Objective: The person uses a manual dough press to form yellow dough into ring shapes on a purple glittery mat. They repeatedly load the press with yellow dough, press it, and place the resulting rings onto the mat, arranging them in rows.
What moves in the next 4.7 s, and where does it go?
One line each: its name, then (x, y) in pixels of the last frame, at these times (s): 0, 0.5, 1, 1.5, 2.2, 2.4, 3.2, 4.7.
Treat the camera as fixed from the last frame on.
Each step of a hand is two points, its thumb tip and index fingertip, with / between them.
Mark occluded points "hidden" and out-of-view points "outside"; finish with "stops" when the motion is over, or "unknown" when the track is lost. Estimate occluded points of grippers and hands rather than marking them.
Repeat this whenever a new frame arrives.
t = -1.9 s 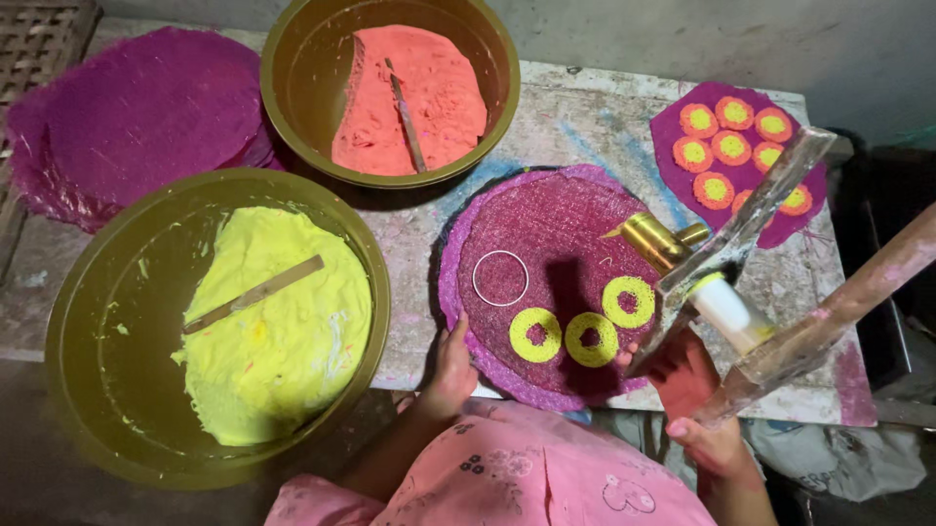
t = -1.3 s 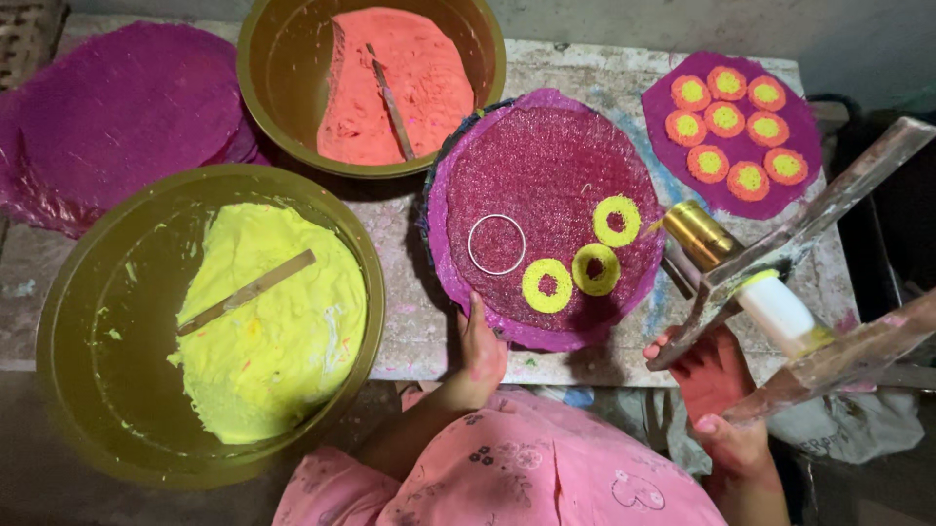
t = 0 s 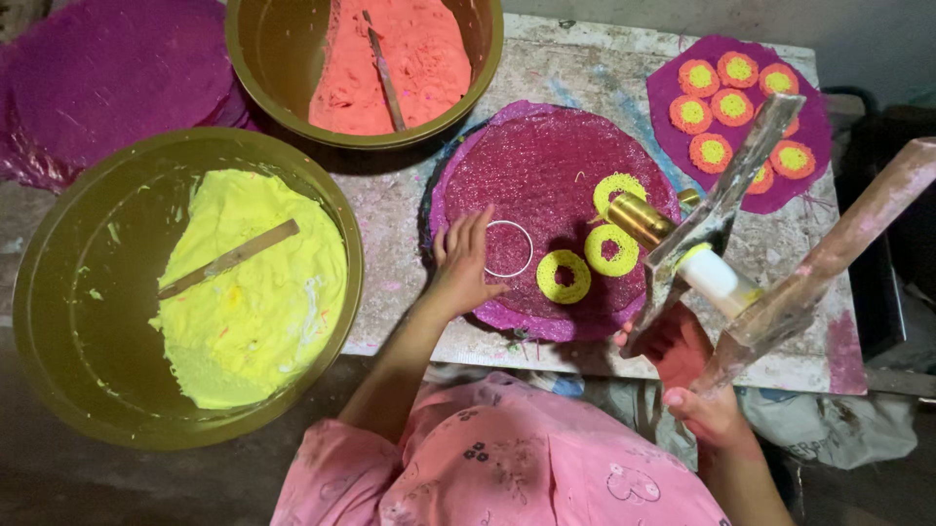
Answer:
wooden dough press with brass barrel: (717, 278) (688, 272) (570, 243) (549, 234) (539, 217) (518, 223) (701, 278) (732, 280)
left hand: (506, 291)/(485, 208) (527, 274)/(499, 194) (465, 174)/(505, 125) (434, 161)/(448, 151) (445, 124)/(458, 131) (423, 132)/(437, 141) (512, 294)/(486, 268) (510, 290)/(509, 217)
right hand: (668, 399)/(656, 308) (657, 382)/(651, 296) (669, 299)/(618, 313) (604, 250)/(596, 297) (578, 242)/(589, 271) (558, 249)/(570, 282) (759, 347)/(682, 326) (775, 354)/(686, 319)

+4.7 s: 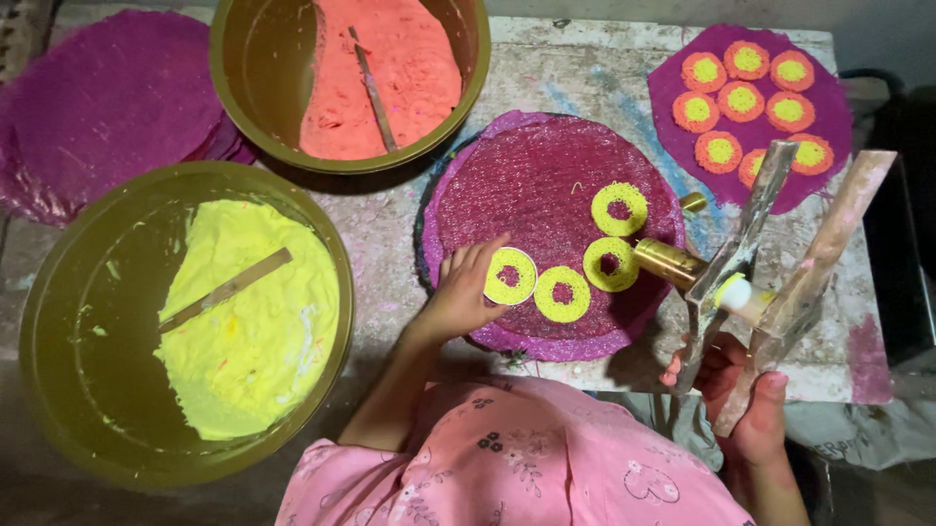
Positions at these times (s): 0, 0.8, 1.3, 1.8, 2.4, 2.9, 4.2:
wooden dough press with brass barrel: (739, 297) (646, 264) (571, 203) (590, 198) (624, 222) (796, 283) (714, 312)
white plastic guide ring: (507, 276) (556, 235) (556, 235) (556, 235) (556, 235) (559, 234) (476, 255)
left hand: (507, 309)/(503, 235) (555, 173)/(594, 151) (464, 116)/(486, 133) (498, 112)/(510, 128) (531, 148)/(558, 149) (549, 272)/(575, 184) (489, 287)/(452, 222)
right hand: (785, 379)/(692, 335) (710, 308)/(654, 320) (617, 224)/(632, 274) (624, 220)/(641, 236) (682, 246)/(686, 282) (850, 357)/(751, 330) (760, 380)/(674, 351)

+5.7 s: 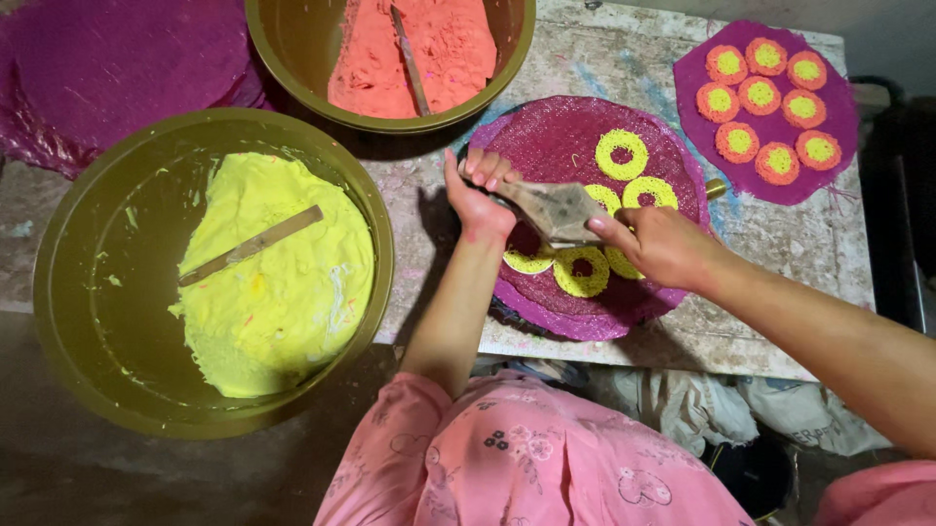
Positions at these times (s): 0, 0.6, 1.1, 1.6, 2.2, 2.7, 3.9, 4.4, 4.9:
wooden dough press with brass barrel: (556, 213) (565, 229) (742, 257) (623, 267) (435, 430) (239, 328) (100, 319) (105, 319) (79, 326)
white plastic guide ring: (528, 247) (528, 247) (530, 244) (516, 185) stops
left hand: (441, 139)/(468, 169) (450, 158)/(489, 164) (532, 276)/(517, 197) (595, 299)/(618, 221) (409, 442)/(426, 415) (218, 389)/(261, 338) (125, 330)/(51, 311) (133, 324)/(62, 308) (114, 326)/(41, 312)
right hand: (593, 223)/(620, 246) (619, 234)/(636, 266) (785, 312)/(702, 320) (657, 347)/(665, 315) (497, 460)/(511, 403) (314, 186)/(279, 194) (297, 247)/(291, 206) (278, 240)/(276, 227) (233, 263)/(230, 243)

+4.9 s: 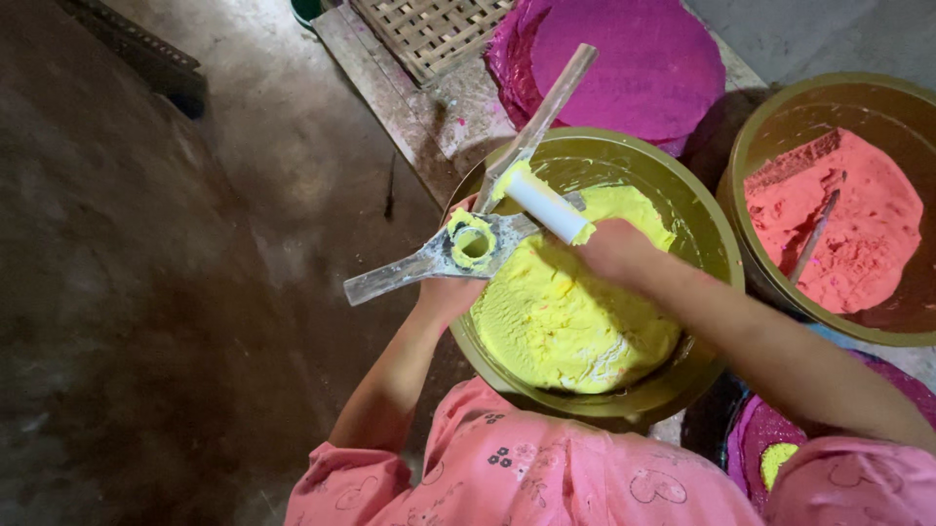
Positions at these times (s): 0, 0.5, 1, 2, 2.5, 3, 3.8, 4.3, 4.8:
wooden dough press with brass barrel: (490, 226) (506, 225) (586, 273) (566, 246) (525, 199) (561, 196) (659, 309) (663, 404) (674, 365)
flat wooden spatula for yellow dough: (563, 243) (600, 352) (638, 303) (677, 293) (649, 251) (633, 255) (605, 283) (587, 300) (587, 300)
left hand: (505, 246)/(484, 199) (514, 247)/(498, 198) (579, 305)/(589, 244) (568, 266)/(574, 194) (543, 223)/(524, 163) (569, 236)/(523, 141) (603, 352)/(625, 330) (628, 434)/(710, 381) (633, 432)/(688, 356)
right hand: (556, 253)/(564, 237) (617, 371)/(578, 342) (649, 326)/(638, 302) (746, 331)/(696, 290) (702, 308)/(687, 262) (645, 281)/(638, 245) (812, 283)/(752, 192) (847, 303)/(789, 213) (875, 288)/(762, 243)

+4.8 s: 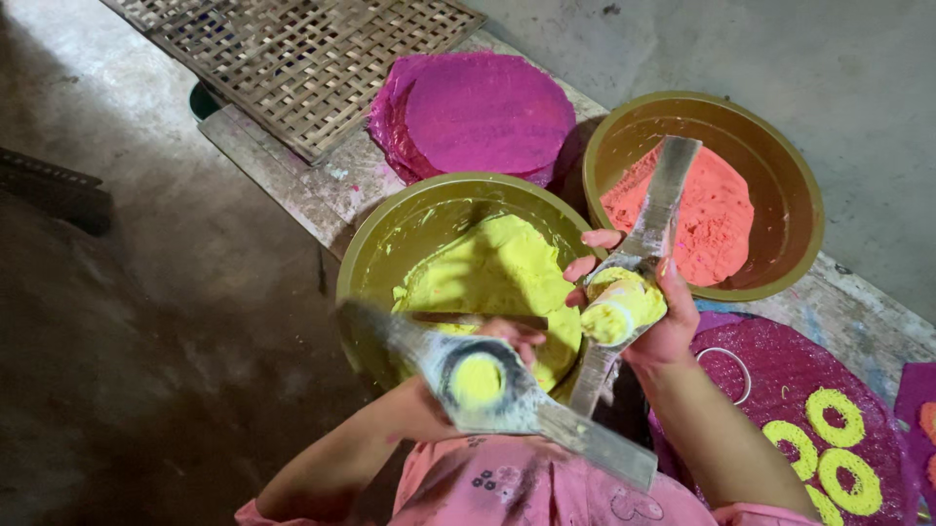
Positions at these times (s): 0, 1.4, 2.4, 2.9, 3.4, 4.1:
wooden dough press with brass barrel: (541, 358) (468, 298) (557, 350) (503, 387) (650, 379) outside
round purple glittery mat: (782, 416) (782, 416) (782, 416) (782, 416) (782, 416) (785, 461)
left hand: (517, 428)/(544, 346) (478, 350)/(473, 317) (534, 409)/(548, 367) (529, 412)/(533, 370) (583, 386)/(589, 310) (663, 342)/(665, 330)
right hand: (669, 255)/(590, 239) (712, 295)/(698, 286) (663, 309)/(604, 253) (550, 418)/(530, 384) (679, 502)/(637, 428) outside

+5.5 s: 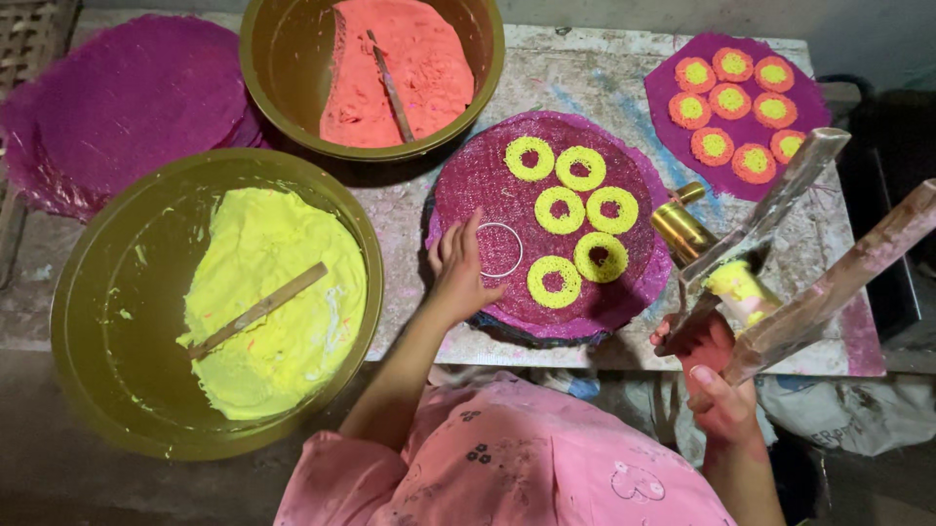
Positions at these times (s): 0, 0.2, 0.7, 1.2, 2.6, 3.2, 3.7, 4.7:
wooden dough press with brass barrel: (739, 292) (731, 300) (567, 287) (531, 232) (623, 233) (757, 271) (732, 271) (563, 270)
white plastic guide ring: (496, 250) (499, 256) (502, 266) (502, 266) (492, 258) (494, 188) (495, 240) (495, 240)
left hand: (507, 290)/(475, 211) (506, 291)/(484, 214) (443, 195)/(517, 173) (413, 176)/(432, 165) (508, 262)/(484, 200) (501, 198)/(458, 146) (474, 289)/(423, 255) (451, 179)/(515, 167)
right hand: (698, 378)/(682, 324) (688, 379)/(685, 324) (648, 327)/(587, 347) (595, 233)/(590, 281) (690, 248)/(659, 289) (823, 339)/(698, 320) (785, 334)/(673, 317) (630, 279)/(593, 306)

